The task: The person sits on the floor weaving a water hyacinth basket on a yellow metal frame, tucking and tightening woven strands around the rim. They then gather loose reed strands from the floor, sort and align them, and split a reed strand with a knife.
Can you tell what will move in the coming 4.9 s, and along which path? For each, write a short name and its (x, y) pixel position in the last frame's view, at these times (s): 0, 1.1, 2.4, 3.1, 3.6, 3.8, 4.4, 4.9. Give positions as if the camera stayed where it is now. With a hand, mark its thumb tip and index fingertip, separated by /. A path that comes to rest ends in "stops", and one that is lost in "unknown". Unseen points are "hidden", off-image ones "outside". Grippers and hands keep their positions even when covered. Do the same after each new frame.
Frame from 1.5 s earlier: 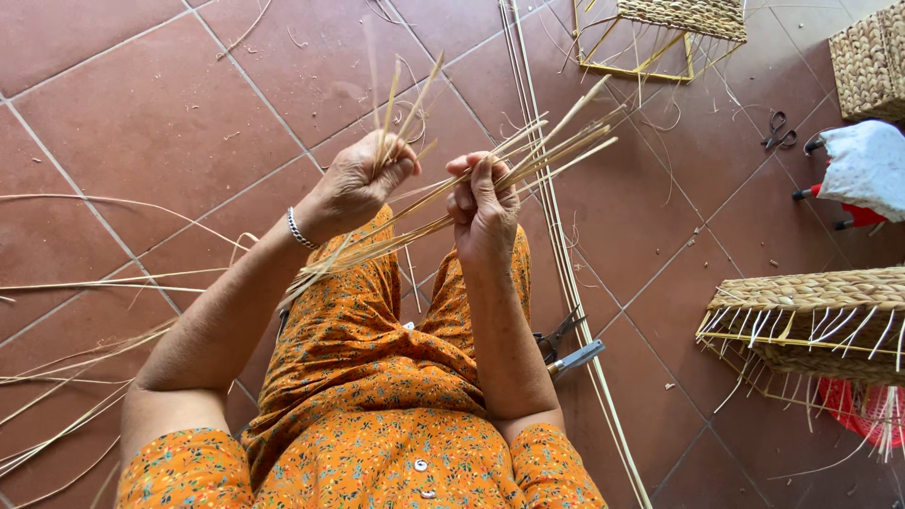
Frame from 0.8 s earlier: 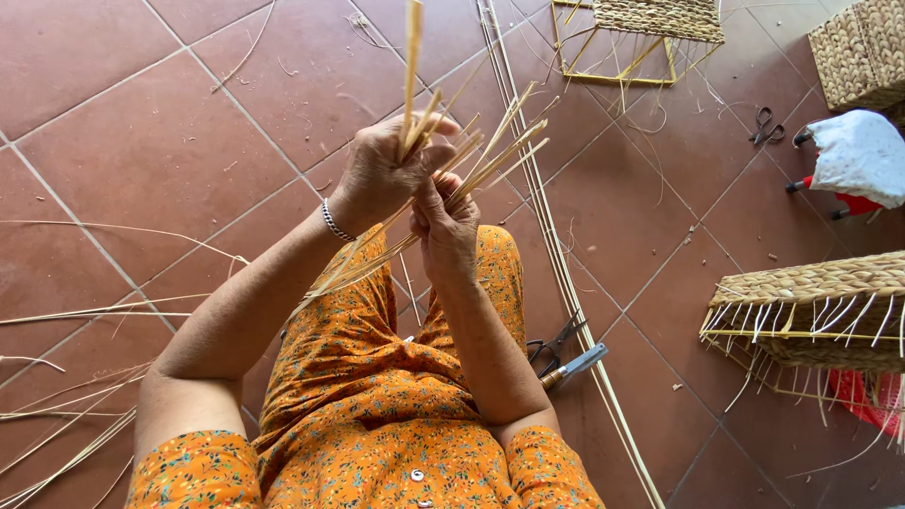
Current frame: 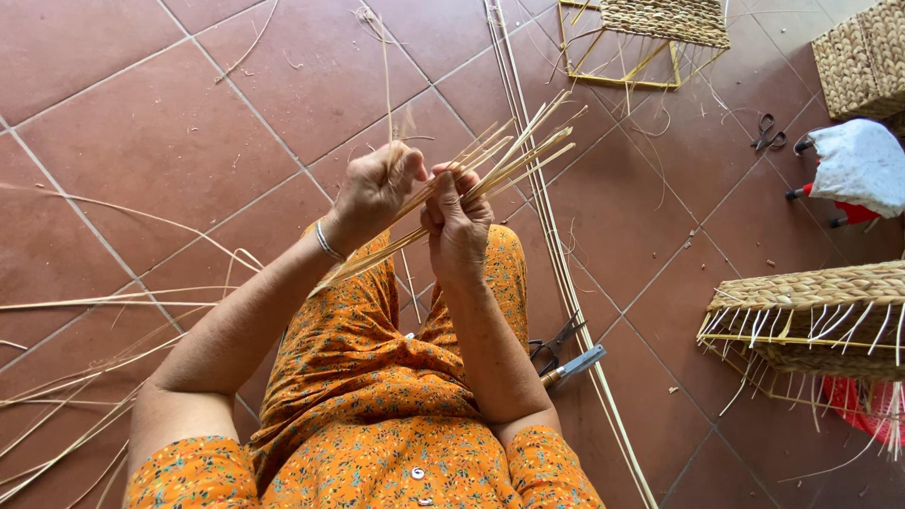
bundle of long reed strands: (438, 209) (415, 197) (428, 212) (428, 216) (421, 210) (403, 195) (360, 146) (397, 170)
left hand: (413, 155)/(415, 175) (409, 149)/(428, 129) (367, 156)/(369, 157) (400, 225)/(402, 214) (404, 215)/(403, 213) (402, 201)/(409, 196) (370, 128)/(378, 151) (392, 175)/(401, 193)
right hand: (448, 176)/(438, 173) (420, 174)/(413, 177) (464, 168)/(449, 170) (463, 170)/(448, 176) (465, 167)/(449, 158) (421, 207)/(428, 162) (377, 284)/(374, 279) (445, 196)/(449, 176)

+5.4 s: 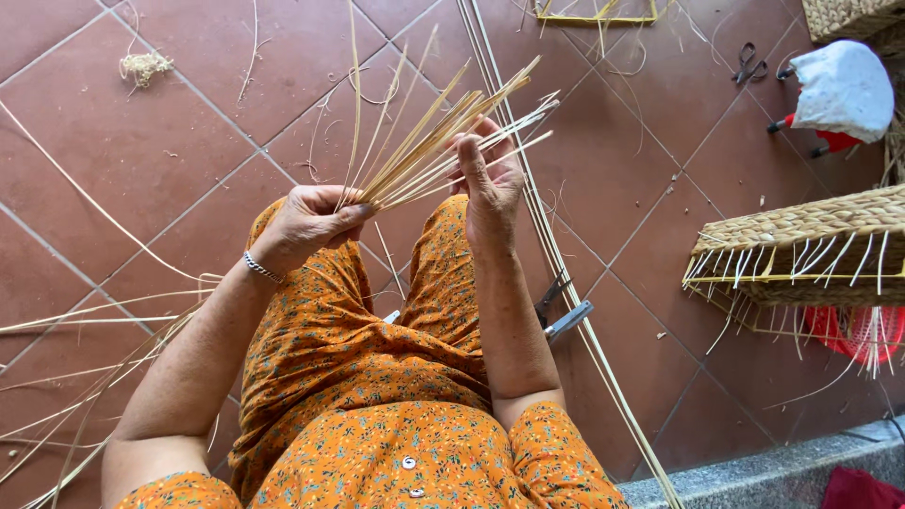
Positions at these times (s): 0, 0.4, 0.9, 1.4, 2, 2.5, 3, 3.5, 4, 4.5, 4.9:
bundle of long reed strands: (375, 198) (387, 202) (390, 205) (397, 211) (402, 201) (405, 209) (405, 210) (401, 212) (397, 222) stops
left hand: (364, 209)/(368, 217) (367, 217)/(377, 220) (368, 219)/(377, 225) (366, 220)/(382, 216) (376, 209)/(390, 201) (375, 219)/(393, 210) (380, 215)/(396, 227) (374, 215)/(378, 203) (376, 187)/(380, 171) (364, 209)/(365, 200) (345, 242)/(352, 228)
right hand: (470, 143)/(474, 119) (473, 155)/(477, 129) (474, 155)/(475, 150) (515, 149)/(497, 143) (470, 154)/(461, 150) (476, 151)/(464, 147) (469, 150)/(483, 113) (472, 143)/(456, 151) (444, 142)/(445, 118) (449, 145)/(448, 149) (450, 146)/(456, 125)

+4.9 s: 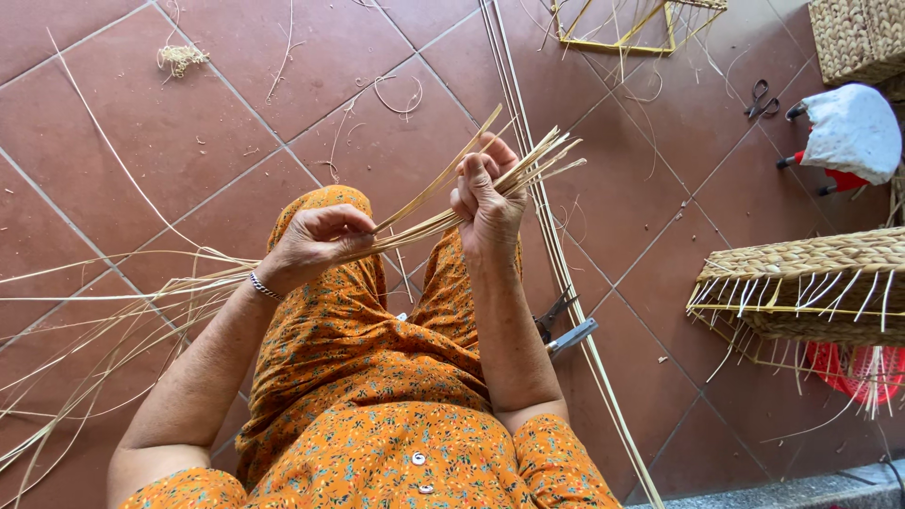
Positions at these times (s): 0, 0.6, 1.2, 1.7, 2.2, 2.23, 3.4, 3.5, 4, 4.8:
bundle of long reed strands: (421, 229) (416, 229) (444, 217) (442, 222) (428, 206) (432, 207) (361, 166) (354, 151) (375, 201) (431, 225)
left hand: (365, 244)/(372, 231) (386, 233)/(388, 224) (450, 227)/(459, 209) (448, 230)/(458, 213) (447, 213)/(446, 176) (451, 212)/(443, 166) (204, 197)/(182, 202) (141, 178)/(119, 185) (135, 259)/(125, 262) (361, 187)/(374, 179)
right hand: (478, 159)/(485, 140) (477, 158)/(458, 156) (510, 183)/(515, 127) (581, 151)/(523, 104) (494, 201)/(486, 185) (489, 206)/(481, 186) (757, 90)/(749, 106) (763, 103)/(746, 108) (759, 132)/(752, 139) (779, 160)/(762, 168)

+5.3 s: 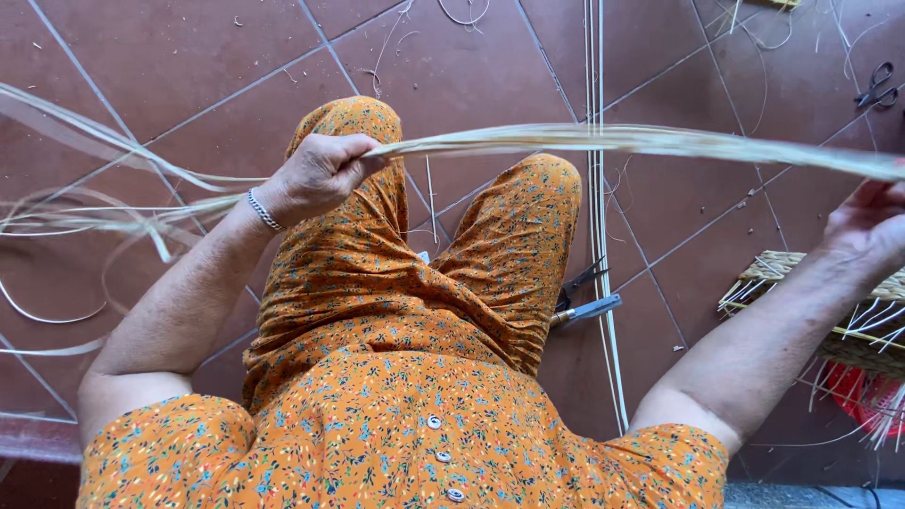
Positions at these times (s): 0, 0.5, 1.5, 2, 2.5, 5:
bundle of long reed strands: (467, 140) (395, 122) (454, 149) (455, 160) (436, 159) (358, 55)
left hand: (382, 165)/(389, 161) (385, 140)/(384, 138) (430, 160)/(454, 174) (432, 156)/(458, 185) (388, 189)/(398, 181) outside
right hand: outside (534, 129)/(527, 125) (456, 167)/(450, 166) (678, 159)/(633, 156) (543, 116)/(535, 87) (527, 7)/(512, 5)

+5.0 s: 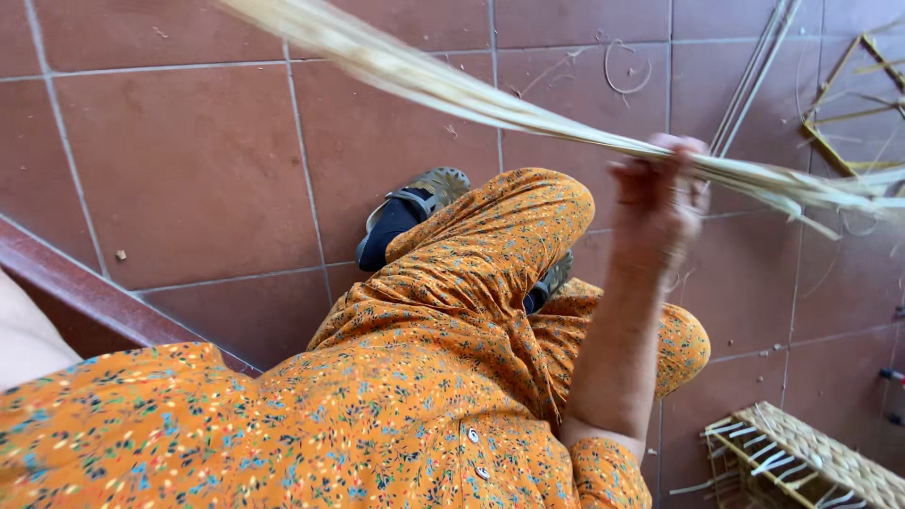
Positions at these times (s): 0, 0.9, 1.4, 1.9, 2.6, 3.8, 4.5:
bundle of long reed strands: (523, 117) (566, 143) (256, 166) (183, 145) (216, 108) (447, 13) (556, 5)
thin wavy reed strip: (564, 8) (564, 8) (564, 8) hidden hidden (571, 29) (540, 93)
left hand: (124, 51)/outside (573, 161)/(576, 114) outside (380, 43)/(381, 42) (364, 15)/(359, 17) (446, 20)/(432, 12) (554, 18)/(548, 37)
right hand: (687, 159)/(675, 150) (462, 158)/(466, 149) (472, 198)/(479, 179) (523, 221)/(523, 222) (479, 234)/(479, 237) (492, 40)/(491, 26) (655, 49)/(661, 38)

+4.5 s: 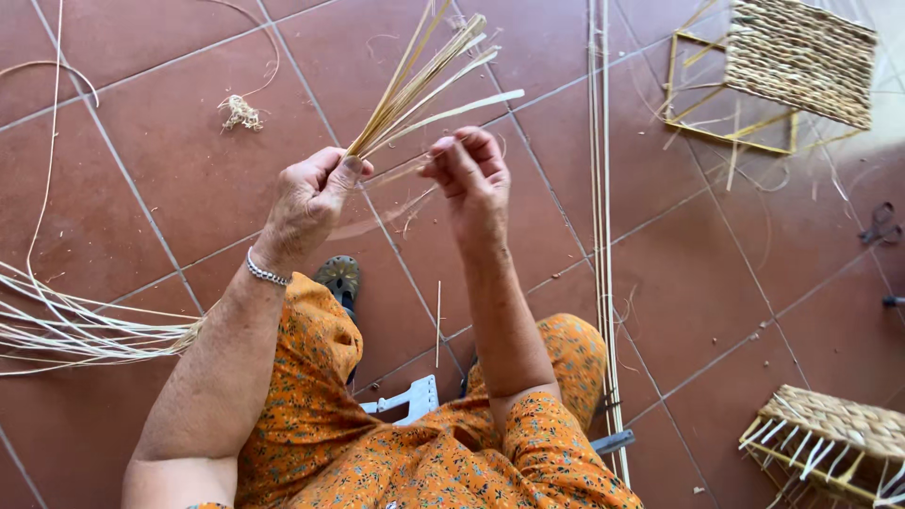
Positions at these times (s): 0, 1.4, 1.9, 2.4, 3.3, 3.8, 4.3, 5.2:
bundle of long reed strands: (356, 150) hidden hidden (150, 275) (410, 157) (480, 161) (474, 172) (391, 232)
thin wavy reed strip: (389, 212) (429, 290) hidden hidden hidden hidden hidden hidden
curled reed strip: (482, 155) (482, 155) (482, 155) (482, 155) (442, 116) (448, 125) (460, 160) (469, 255)
right hand: (459, 145)/(460, 135) (401, 294)/(405, 293) (459, 279)/(462, 262) (466, 207)/(466, 181) (453, 151)/(455, 142) (493, 181)/(486, 156) (493, 199)/(486, 181) (467, 237)/(466, 233)

